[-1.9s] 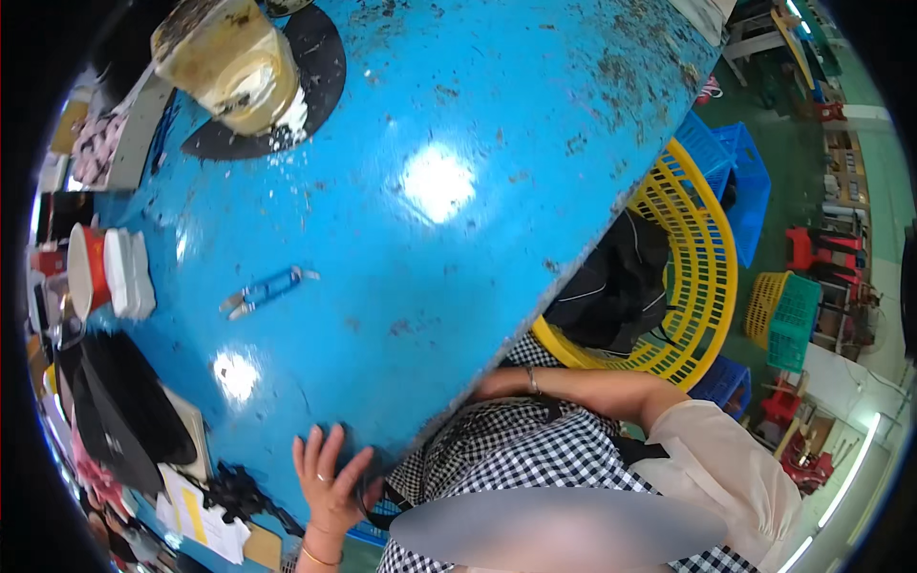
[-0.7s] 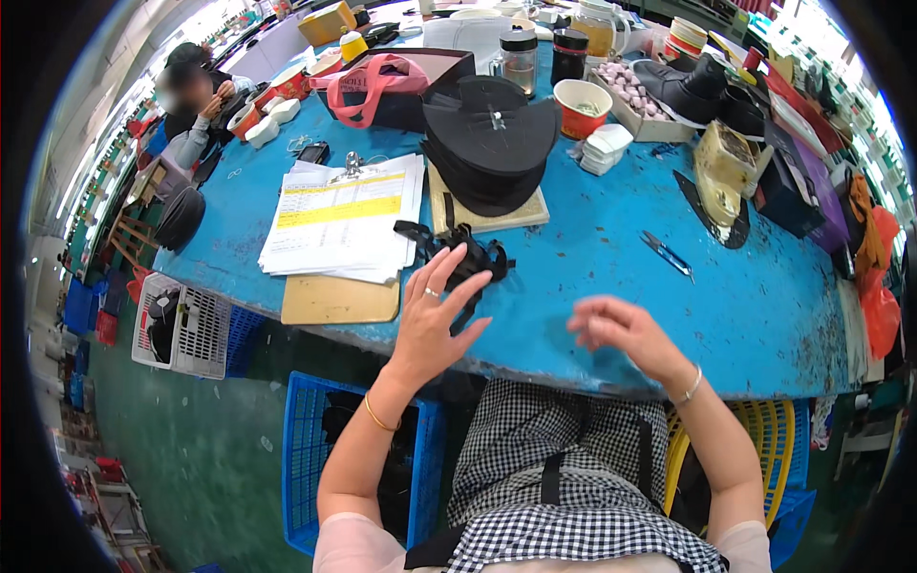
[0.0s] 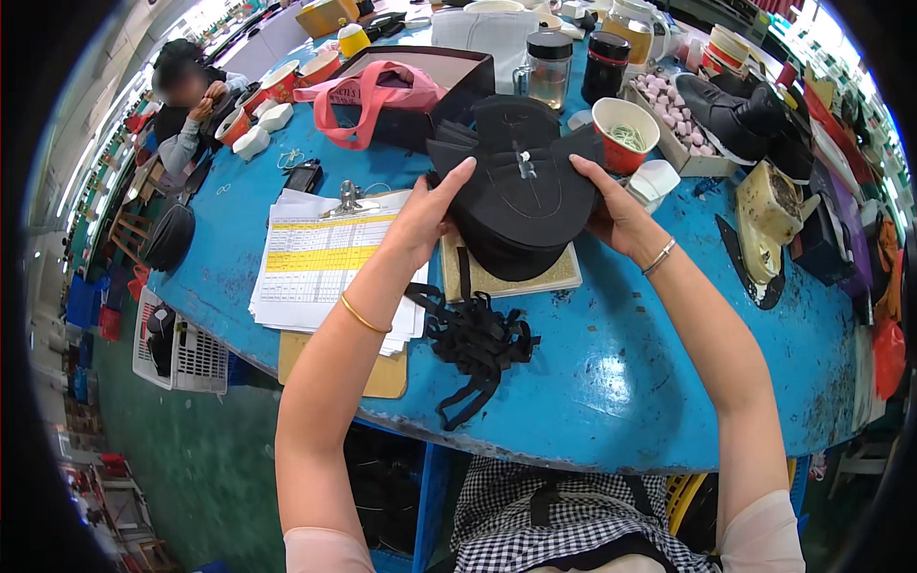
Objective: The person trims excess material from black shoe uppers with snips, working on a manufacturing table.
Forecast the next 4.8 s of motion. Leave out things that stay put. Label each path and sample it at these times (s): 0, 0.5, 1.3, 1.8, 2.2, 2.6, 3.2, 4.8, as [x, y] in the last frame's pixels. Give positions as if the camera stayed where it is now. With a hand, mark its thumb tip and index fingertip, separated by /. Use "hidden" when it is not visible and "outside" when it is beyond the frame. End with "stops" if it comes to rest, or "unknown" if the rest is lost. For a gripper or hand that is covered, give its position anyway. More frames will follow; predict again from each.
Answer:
stack of black shoe uppers: [517, 186] [612, 251] [652, 406] [645, 404] [641, 398] [669, 394] stops
black ribbon: [476, 341] [476, 341] [476, 341] [476, 341] [476, 341] [476, 341] [484, 451] [571, 525]
black shoe upper: [520, 166] [628, 272] [655, 412] [632, 406] [645, 397] [694, 391] stops
left hand: [468, 164]/[445, 176] [519, 345]/[453, 229] [691, 380]/[713, 302] [606, 405]/[564, 317] [624, 395]/[604, 339] [617, 323]/[607, 285] [446, 454]/[473, 419] [545, 520]/[552, 514]
right hand: [574, 156]/[560, 174] [673, 335]/[672, 246] [642, 505]/[610, 467] [745, 411]/[725, 394] [679, 431]/[661, 415] [708, 491]/[690, 488] [636, 545]/[615, 514] unknown

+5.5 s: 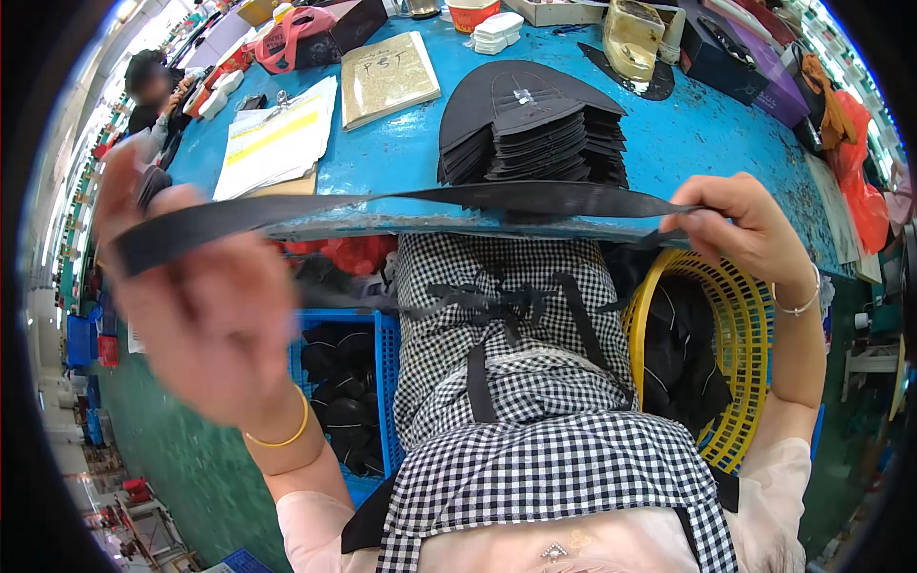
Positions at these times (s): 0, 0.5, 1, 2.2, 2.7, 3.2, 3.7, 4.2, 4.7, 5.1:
black ribbon: [430, 201] [549, 263] [594, 220] [467, 164] [447, 40] [509, 99] [511, 102] [536, 113] stops
blue thread snips: [570, 108] [570, 108] [570, 108] [570, 108] [586, 108] [628, 86] [598, 89] [590, 119] [575, 146] [570, 147]
black shoe upper: [524, 97] [524, 97] [524, 97] [545, 156] [546, 143] stops
left hand: [152, 249]/[152, 138] [481, 379]/[524, 272] [558, 260]/[557, 247] [496, 183]/[490, 180] [470, 57]/[458, 58] [517, 133]/[519, 133] [521, 140]/[522, 137] [543, 144]/[544, 140] [533, 135]/[532, 119] [526, 128]/[530, 121]
right hand: [682, 220]/[669, 229] [657, 256]/[640, 244] [648, 224]/[639, 202] [589, 151]/[586, 135] [586, 117]/[596, 113] [629, 107]/[629, 107] [602, 119]/[603, 107] [600, 141]/[600, 126] [595, 165]/[596, 147] [596, 157]/[591, 144]

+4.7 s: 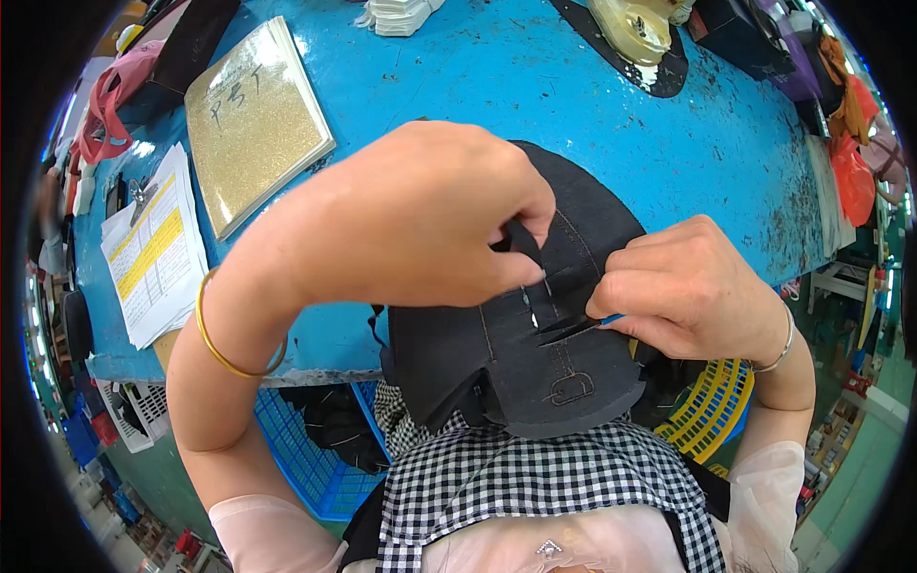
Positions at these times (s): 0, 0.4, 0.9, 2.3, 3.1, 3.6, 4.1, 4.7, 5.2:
black ribbon: [524, 251] [520, 250] [505, 228] [610, 213] hidden hidden hidden [793, 104] [405, 202]
blue thread snips: [590, 324] [582, 327] [577, 256] [793, 242] [627, 175] [706, 227] [700, 224] [697, 215] [735, 213]
black shoe upper: [537, 304] [537, 304] [537, 304] [537, 304] [672, 234] [680, 238] [679, 240] [675, 226] [682, 230]
left hand: [515, 270]/[510, 231] [500, 252]/[504, 230] [496, 251]/[509, 227] [614, 248]/[641, 227] [610, 322]/[624, 308] [615, 331]/[627, 316] [618, 326]/[628, 316] [771, 88]/[746, 72] [443, 247]/[459, 195]
right hand: [610, 321]/[617, 306] [613, 305]/[611, 300] [581, 280]/[599, 241] [768, 236]/[760, 232] [653, 173]/[656, 154] [676, 242]/[703, 218] [672, 231]/[695, 214] [674, 214]/[695, 216] [717, 215]/[724, 204]

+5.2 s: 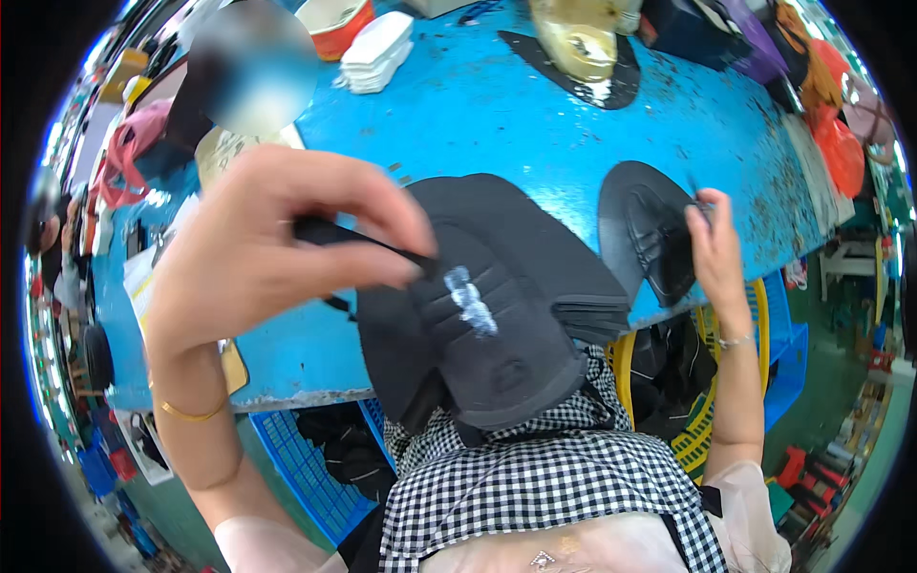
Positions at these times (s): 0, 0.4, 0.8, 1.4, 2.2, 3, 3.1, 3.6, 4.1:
black ribbon: [351, 239] [446, 295] [453, 294] [453, 293] [438, 259] [396, 194] [396, 171] [271, 180] [394, 199]
blue thread snips: [699, 203] [667, 178] [639, 185] [601, 246] [509, 279] [439, 375] [432, 370] [704, 149] [740, 223]
black shoe upper: [648, 232] [621, 228] [621, 228] [621, 228] [621, 228] [621, 228] [621, 228] hidden hidden
black shoe upper: [470, 304] [470, 304] [470, 304] [470, 304] [470, 304] [470, 304] [470, 304] [604, 151] [647, 240]
left hand: [384, 271]/[393, 229] [459, 333]/[470, 316] [462, 318]/[466, 301] [469, 316]/[463, 302] [438, 278]/[437, 258] [410, 208]/[413, 204] [376, 188]/[389, 181] [261, 181]/[260, 185] [387, 204]/[370, 195]
right hand: [685, 210]/[692, 198] [663, 186]/[651, 181] [637, 197]/[630, 195] [593, 266]/[595, 250] [537, 289]/[544, 274] [503, 346]/[483, 308] [486, 354]/[470, 316] [664, 165]/[644, 158] [718, 225]/[722, 207]

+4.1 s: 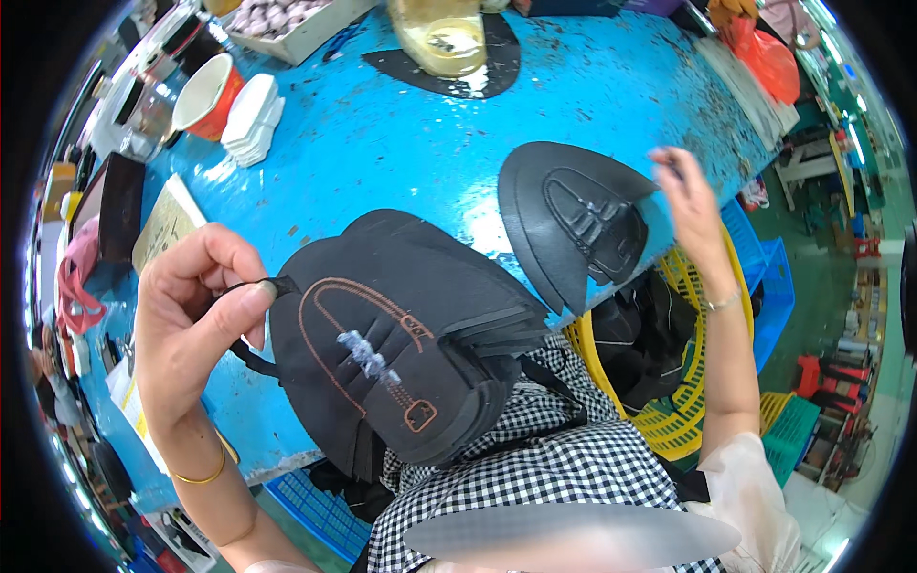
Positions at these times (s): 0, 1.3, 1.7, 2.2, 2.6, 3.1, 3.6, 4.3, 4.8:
black ribbon: [269, 288] [263, 304] [262, 303] [253, 327] [355, 346] [378, 345] [346, 323] [273, 274] [160, 365]
blue thread snips: [673, 170] [608, 178] [612, 172] [607, 162] [599, 149] [460, 366] [410, 322] [375, 416] [361, 412]
black shoe upper: [576, 218] [568, 204] [568, 204] [571, 204] [553, 211] stops
left hand: [263, 296]/[250, 291] [253, 304]/[240, 302] [250, 302]/[238, 300] [287, 335]/[278, 329] [378, 373]/[379, 357] [385, 361]/[357, 340] [347, 336]/[341, 314] [295, 290]/[294, 290] [109, 279]/[121, 243]
right hand: [649, 180]/[650, 160] [583, 187]/[598, 153] [580, 188]/[603, 157] [607, 173]/[619, 148] [592, 161]/[581, 151] [481, 352]/[468, 343] [420, 325]/[420, 297] [419, 385]/[383, 358] [413, 377]/[382, 350]

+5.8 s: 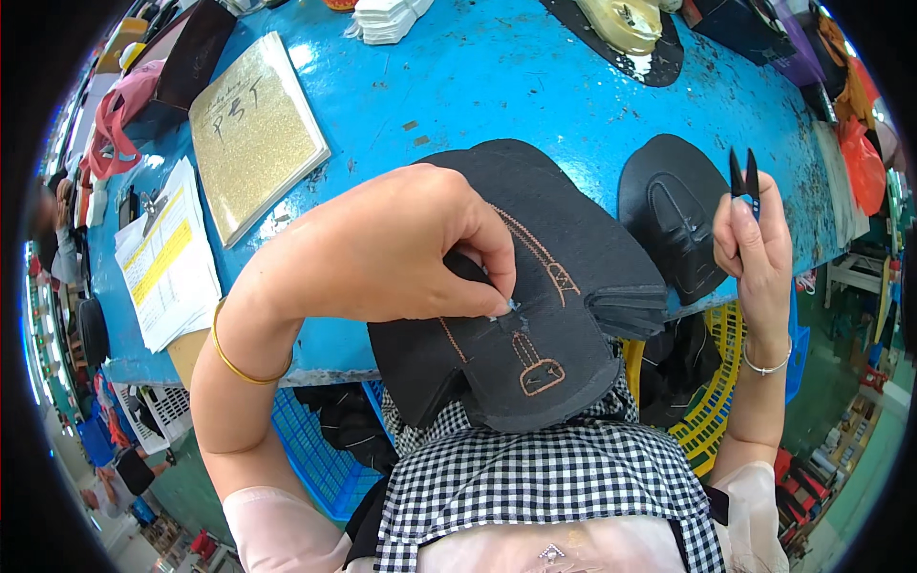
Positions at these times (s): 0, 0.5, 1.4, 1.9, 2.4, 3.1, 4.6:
black ribbon: [468, 268] [470, 264] [451, 242] [437, 229] hidden hidden [306, 222]
blue thread snips: [745, 189] [574, 321] [529, 265] [523, 239] [729, 157] [699, 121] [757, 242]
black shoe upper: [504, 308] [504, 308] [504, 308] [504, 308] [673, 218] [674, 223] [682, 225]
left hand: [486, 310]/[481, 293] [471, 277]/[463, 250] [458, 257]/[458, 242] [446, 245]/[446, 233] [653, 293]/[657, 281] [632, 304]/[639, 292] [365, 250]/[353, 239]
right hand: [737, 204]/[723, 175] [593, 320]/[594, 296] [556, 263]/[557, 237] [543, 247]/[553, 206] [714, 161]/[717, 150] [706, 150]/[705, 131] [770, 241]/[759, 227]

